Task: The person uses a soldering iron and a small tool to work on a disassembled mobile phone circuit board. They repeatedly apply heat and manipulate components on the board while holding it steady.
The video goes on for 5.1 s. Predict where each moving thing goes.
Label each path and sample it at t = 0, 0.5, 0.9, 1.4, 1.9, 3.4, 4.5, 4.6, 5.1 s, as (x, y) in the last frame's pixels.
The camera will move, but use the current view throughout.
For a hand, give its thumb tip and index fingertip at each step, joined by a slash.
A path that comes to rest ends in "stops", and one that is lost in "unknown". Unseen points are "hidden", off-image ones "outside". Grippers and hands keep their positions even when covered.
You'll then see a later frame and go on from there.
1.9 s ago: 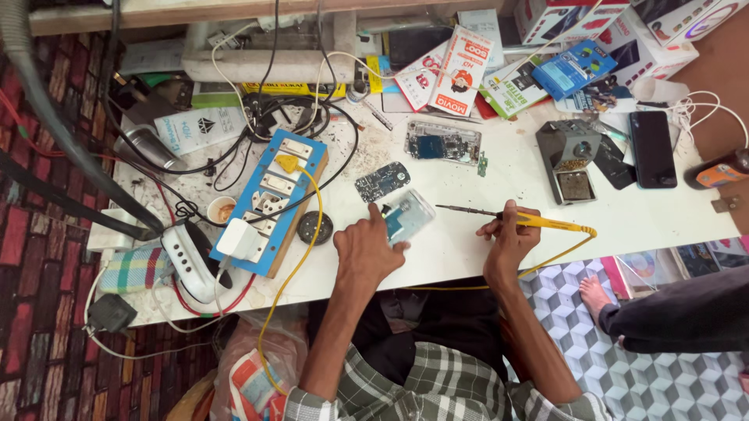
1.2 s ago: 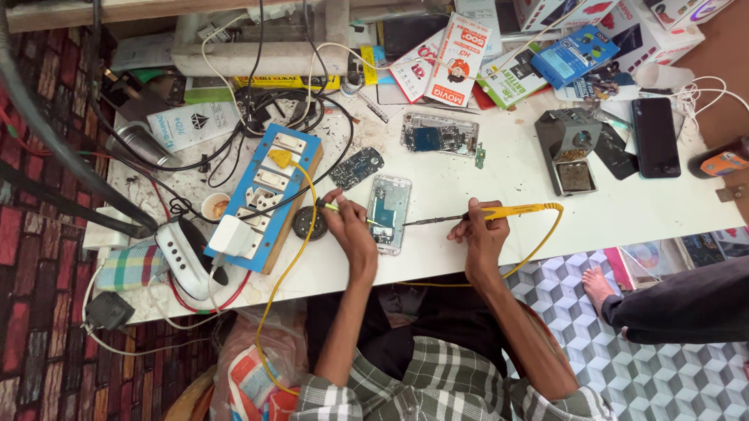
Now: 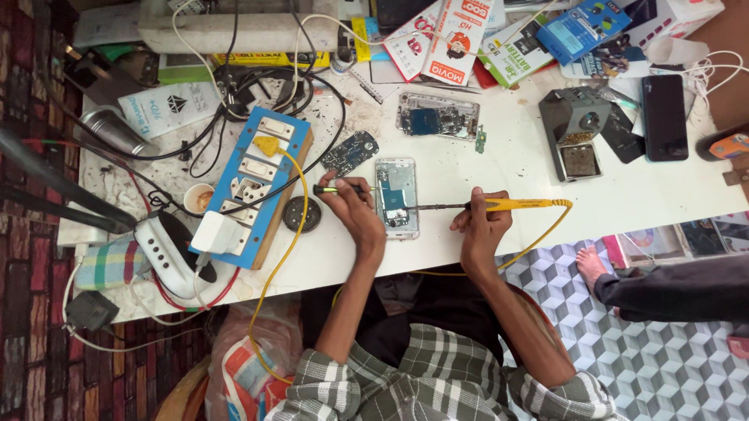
small green and black screwdriver: (344, 191) (356, 187) (366, 178) (367, 180) (364, 179) stops
left hand: (337, 180)/(339, 172) (354, 175)/(358, 166) (370, 172)/(375, 164) (371, 172)/(374, 164) (372, 173)/(374, 164) stops

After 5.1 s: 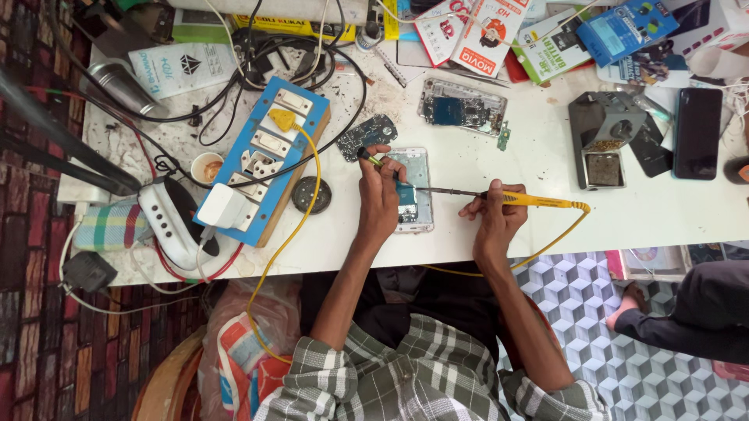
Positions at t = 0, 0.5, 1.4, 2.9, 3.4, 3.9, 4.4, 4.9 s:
small green and black screwdriver: (380, 165) (380, 165) (377, 165) (377, 168) (375, 169) (378, 176) (378, 191) (377, 182)
left hand: (388, 159)/(390, 150) (387, 158)/(388, 150) (387, 160)/(387, 151) (384, 163)/(384, 154) (385, 162)/(384, 155) (385, 168)/(383, 161) (371, 181)/(377, 175) (382, 173)/(385, 165)

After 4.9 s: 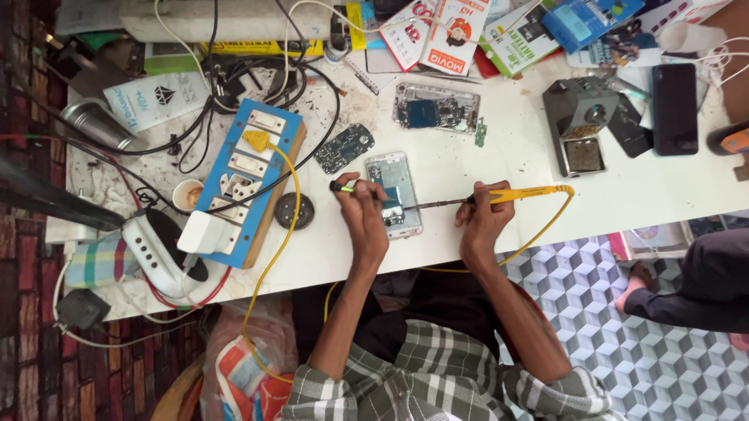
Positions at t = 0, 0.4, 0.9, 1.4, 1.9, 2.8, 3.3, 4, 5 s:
yellow soldering iron: (493, 196) (494, 196) (491, 193) (492, 193) (492, 194) (491, 192) (492, 191) (493, 193) (526, 187)
small green and black screwdriver: (357, 192) (359, 184) (358, 183) (358, 185) (361, 171) (365, 174) (366, 174) (367, 178) (377, 175)
left hand: (361, 182)/(363, 174) (363, 176)/(364, 168) (363, 175)/(363, 169) (365, 177)/(365, 171) (366, 162)/(369, 158) (375, 167)/(374, 166) (376, 168)/(374, 165) (376, 169)/(375, 166) (385, 171)/(391, 171)
right hand: (480, 182)/(483, 196) (481, 180)/(484, 194) (479, 177)/(483, 193) (481, 178)/(483, 191) (482, 179)/(484, 192) (480, 177)/(484, 192) (482, 175)/(484, 191) (481, 178)/(484, 194) (521, 167)/(516, 179)

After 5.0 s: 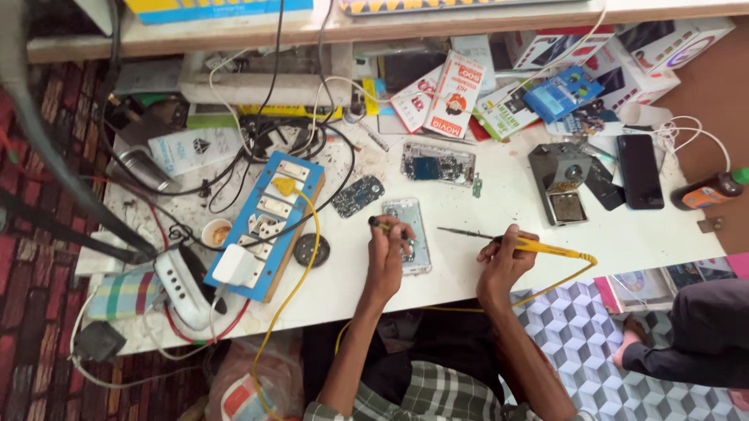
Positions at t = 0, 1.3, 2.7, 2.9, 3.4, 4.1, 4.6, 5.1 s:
yellow soldering iron: (520, 243) (494, 257) stops
small green and black screwdriver: (389, 229) (375, 239) (372, 242) stops
left hand: (396, 226)/(400, 226) (381, 235)/(383, 235) (378, 234)/(380, 235) stops
right hand: (515, 225)/(510, 236) (488, 242)/(485, 253) (491, 246)/(488, 259) stops

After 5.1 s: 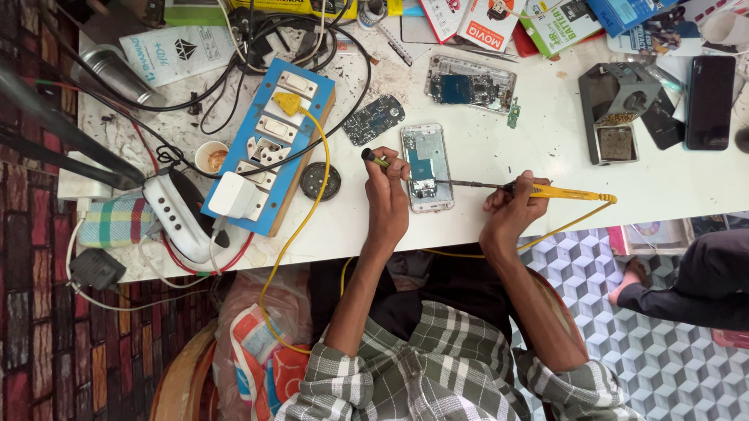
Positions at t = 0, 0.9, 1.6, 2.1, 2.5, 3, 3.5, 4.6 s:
yellow soldering iron: (532, 189) (531, 189) (531, 188) (541, 189) (562, 185) (571, 187) (573, 187) (561, 189)
opened white phone with blue circuit board: (427, 167) (426, 167) (427, 167) (431, 167) (440, 164) (445, 165) (447, 164) (429, 183)
small green and black screwdriver: (384, 164) (383, 163) (384, 163) (387, 164) (394, 166) (401, 111) (413, 96) (420, 160)
left hand: (392, 158)/(394, 158) (392, 158)/(394, 154) (393, 158)/(395, 153) (396, 158)/(397, 153) (405, 159)/(407, 162) (412, 104)/(415, 104) (423, 94)/(423, 90) (442, 221)/(406, 160)
right hand: (529, 172)/(523, 189) (530, 170)/(521, 190) (528, 170)/(520, 187) (542, 168)/(532, 180) (560, 164)/(553, 175) (569, 167)/(561, 180) (574, 167)/(564, 179) (559, 169)/(549, 180)

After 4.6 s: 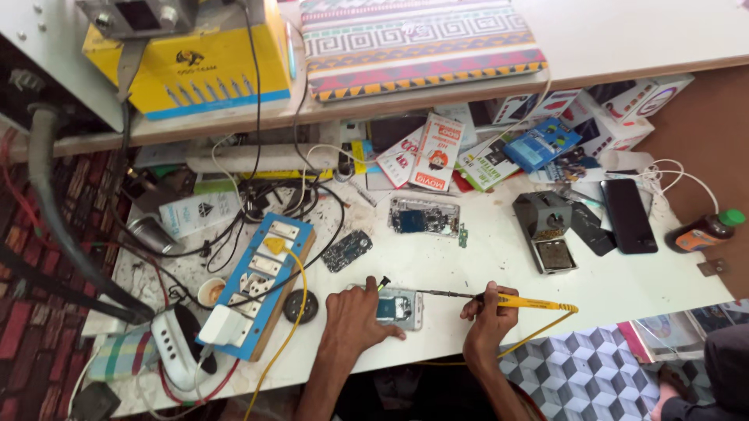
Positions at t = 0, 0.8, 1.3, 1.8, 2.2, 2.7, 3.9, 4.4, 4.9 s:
yellow soldering iron: (500, 299) (490, 294) (483, 293) (482, 292) (480, 293) (475, 291) (477, 291) (477, 286) (481, 285)
opened white phone with blue circuit board: (390, 308) (384, 293) stops
small green and black screwdriver: (379, 289) (373, 285) (376, 290) (343, 278) (342, 276) (356, 273) (342, 293) (364, 277) (365, 280)
left hand: (404, 341)/(369, 289) (393, 308)/(368, 281) (384, 307)/(374, 283) (352, 271)/(353, 263) (348, 269)/(356, 262) (363, 268)/(366, 256) (346, 285)/(347, 277) (370, 269)/(371, 260) (372, 274)/(374, 266)
right hand: (493, 283)/(489, 293) (482, 278)/(479, 289) (474, 278)/(471, 288) (473, 278)/(469, 287) (469, 279)/(468, 292) (465, 279)/(462, 288) (467, 278)/(467, 289) (467, 276)/(466, 284) (474, 273)/(470, 281)

